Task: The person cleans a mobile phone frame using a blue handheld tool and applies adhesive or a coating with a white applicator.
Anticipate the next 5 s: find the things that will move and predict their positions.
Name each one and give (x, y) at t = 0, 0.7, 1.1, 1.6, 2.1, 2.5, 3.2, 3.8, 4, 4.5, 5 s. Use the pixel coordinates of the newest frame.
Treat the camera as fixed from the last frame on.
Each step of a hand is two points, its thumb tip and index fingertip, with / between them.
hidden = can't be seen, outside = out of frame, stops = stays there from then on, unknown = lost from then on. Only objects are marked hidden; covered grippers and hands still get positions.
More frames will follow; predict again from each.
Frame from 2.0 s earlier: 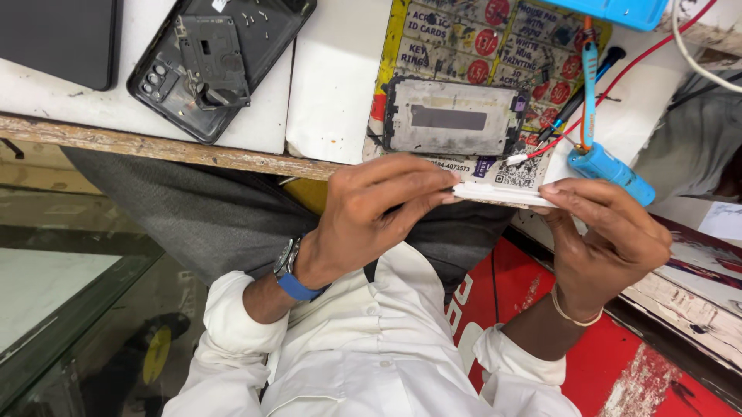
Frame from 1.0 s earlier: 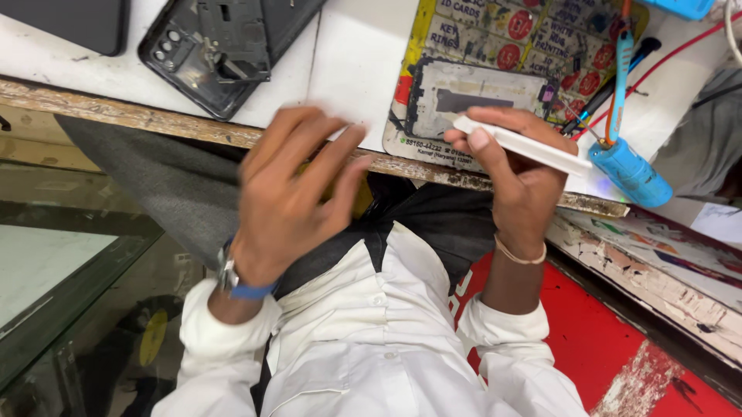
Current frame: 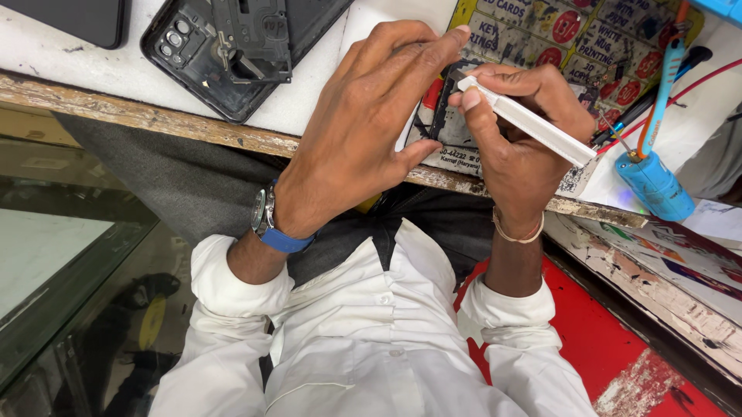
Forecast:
white blade cutter: (527, 120) (526, 125) (530, 131) (511, 165) (509, 164) (512, 163) (510, 158) (512, 160) (510, 160) (508, 162) (504, 162)
grey phone frame: (501, 110) (501, 112) (507, 110) (516, 112) (514, 110) (510, 110) (514, 104) (516, 103) (515, 102) (513, 103) (507, 103)
left hand: (434, 152)/(468, 30) (434, 149)/(465, 22) (433, 152)/(464, 29) (416, 142)/(466, 52) (417, 144)/(460, 68) (411, 142)/(459, 72) (434, 101)/(452, 54) (441, 103)/(452, 58) (439, 101)/(451, 56) (437, 103)/(448, 59) (434, 100)/(444, 60)
right hand: (472, 84)/(488, 89) (460, 87)/(484, 90) (466, 93)/(488, 96) (453, 130)/(473, 136) (450, 130)/(470, 134) (450, 133)/(468, 137) (453, 125)/(473, 132) (451, 129)/(469, 135) (451, 129)/(469, 135) (448, 133)/(467, 137) (440, 141)/(455, 142)

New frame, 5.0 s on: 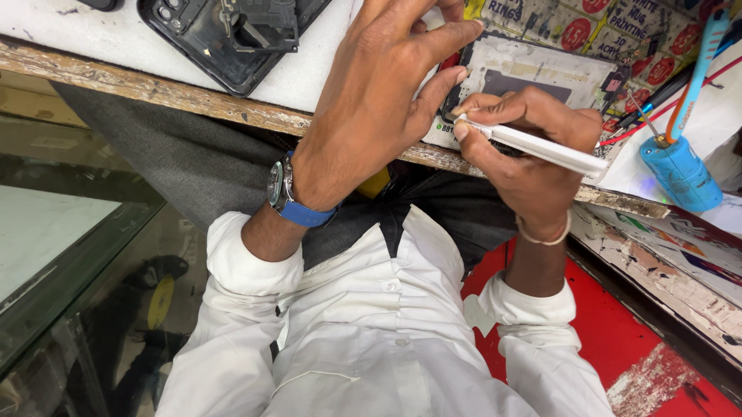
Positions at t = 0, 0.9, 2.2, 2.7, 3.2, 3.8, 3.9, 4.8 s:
white blade cutter: (530, 144) (570, 121) (591, 120) (580, 119) (608, 119) (674, 114) (660, 116) (729, 125)
grey phone frame: (533, 81) (532, 91) (549, 90) (551, 87) (558, 88) stops
left hand: (458, 73)/(472, 26) (464, 116)/(474, 29) (476, 150)/(505, 11) (479, 144)/(492, 44) (481, 146)/(494, 43) (481, 145)/(496, 38) (480, 146)/(495, 39) (480, 134)/(503, 35)
right hand: (461, 120)/(478, 121) (512, 88)/(534, 85) (547, 64)/(576, 76) (537, 57)/(563, 75) (565, 57)/(587, 69) (639, 42)/(662, 57) (627, 53)/(647, 60) (700, 58)/(719, 73)

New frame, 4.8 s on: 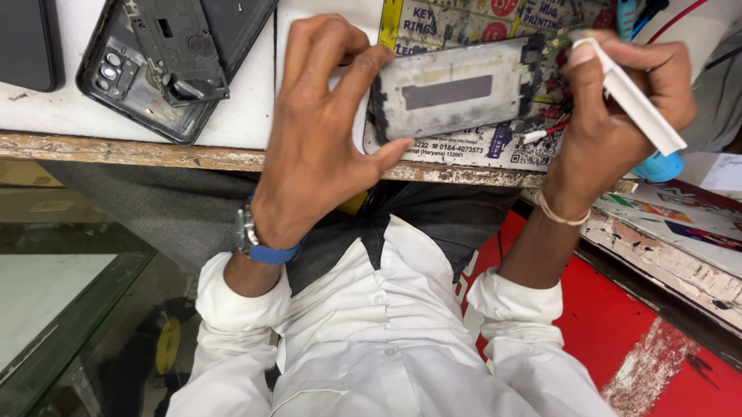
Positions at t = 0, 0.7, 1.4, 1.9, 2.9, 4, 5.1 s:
white blade cutter: (628, 96) (604, 119) (572, 127) (571, 121) (612, 201) (601, 267) (610, 132)
grey phone frame: (457, 90) (426, 71) (409, 70) (408, 71) (471, 121) (487, 197) (440, 66)
left hand: (402, 143)/(388, 54) (417, 106)/(451, 48) (442, 101)/(464, 54) (442, 105)/(464, 62) (508, 159)/(519, 139) (510, 231)/(543, 211) (476, 123)/(534, 60)
right hand: (587, 40)/(607, 51) (549, 84)/(574, 78) (512, 95)/(523, 80) (506, 91)/(515, 85) (549, 165)/(556, 161) (551, 241)/(558, 233) (548, 95)/(556, 87)

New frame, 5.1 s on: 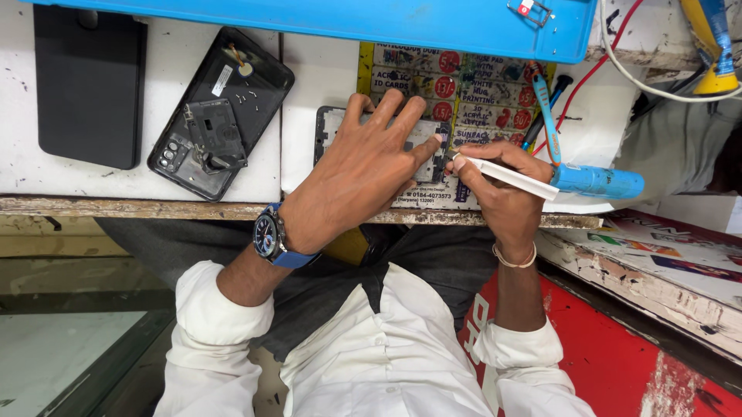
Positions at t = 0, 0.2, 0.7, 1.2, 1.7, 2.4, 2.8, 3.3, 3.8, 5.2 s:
white blade cutter: (506, 176) (506, 178) (505, 177) (507, 182) (505, 186) (509, 181) (505, 189) (514, 185) (501, 188) (487, 154)
blue rotary glue remover tool: (598, 183) (598, 183) (598, 183) (598, 183) (598, 183) (598, 183) (598, 183) (598, 183) (598, 183) (584, 222)
left hand: (412, 178)/(437, 137) (410, 178)/(437, 135) (413, 168)/(438, 130) (408, 172)/(435, 124) (406, 170)/(434, 123) (412, 168)/(441, 128) (412, 173)/(440, 129) (406, 174)/(430, 120) (405, 154)/(417, 108) (477, 236)/(483, 198)
right hand: (460, 157)/(464, 151) (456, 162)/(463, 155) (455, 164)/(463, 154) (452, 169)/(459, 160) (453, 185)/(457, 171) (458, 171)/(462, 163) (452, 186)/(455, 177) (470, 167)/(477, 154) (458, 164)/(469, 161) (568, 200)/(559, 180)

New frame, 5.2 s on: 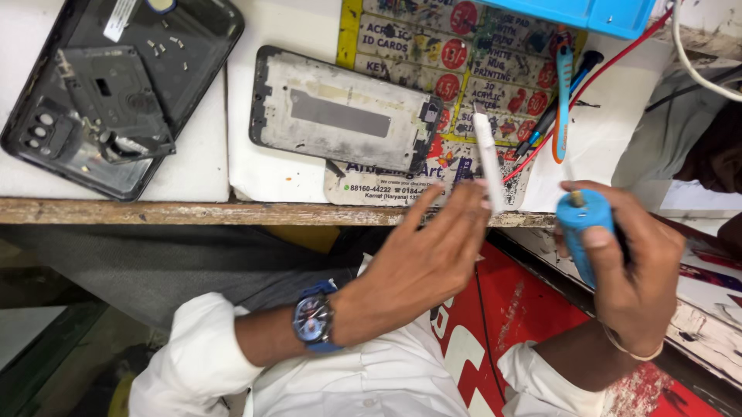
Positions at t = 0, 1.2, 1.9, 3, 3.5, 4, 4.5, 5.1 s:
grey phone frame: (344, 112) (337, 108) (338, 109) (350, 93) (336, 83) (304, 66) (284, 72) (291, 74)
blue rotary glue remover tool: (589, 235) (542, 202) (538, 208) (485, 246) (474, 241) (451, 244) (447, 192) (449, 173)
left hand: (466, 250)/(480, 205) (412, 178)/(413, 110) (411, 177)/(413, 110) (411, 186)/(389, 97) (367, 187)/(381, 113) (277, 176)/(318, 129) (286, 178)/(244, 132) (255, 158)/(245, 145)
right hand: (583, 219)/(573, 189) (517, 205)/(527, 168) (512, 214)/(521, 175) (490, 271)/(502, 172) (473, 265)/(488, 167) (454, 269)/(453, 168) (413, 204)/(414, 161) (424, 192)/(421, 146)

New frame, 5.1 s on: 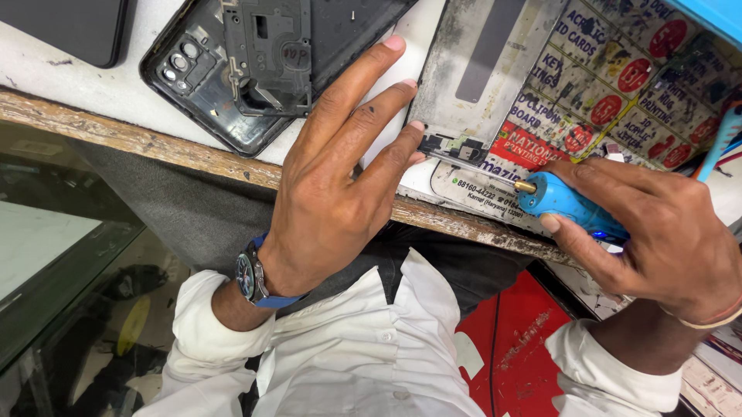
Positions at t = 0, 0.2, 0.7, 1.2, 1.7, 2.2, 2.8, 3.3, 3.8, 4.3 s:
grey phone frame: (487, 58) (486, 60) (490, 69) (497, 74) (502, 75) (509, 77) (510, 78) (509, 81) (523, 99) (519, 196)
blue rotary glue remover tool: (570, 206) (569, 207) (568, 210) (561, 211) (559, 209) (557, 207) (562, 206) (562, 210) (565, 232) (559, 295)
left hand: (416, 140)/(415, 123) (415, 138)/(414, 114) (419, 149)/(417, 104) (432, 165)/(446, 99) (438, 162)/(451, 101) (438, 164)/(451, 96) (432, 154)/(463, 93) (434, 150)/(465, 102) (436, 182)/(466, 121) (461, 251)/(476, 208)
right hand: (551, 221)/(562, 172) (551, 221)/(559, 167) (549, 224)/(551, 170) (543, 225)/(549, 171) (539, 223)/(545, 169) (536, 220)/(547, 166) (537, 215)/(545, 166) (540, 219)/(545, 172) (546, 244)/(552, 196) (535, 295)/(545, 263)

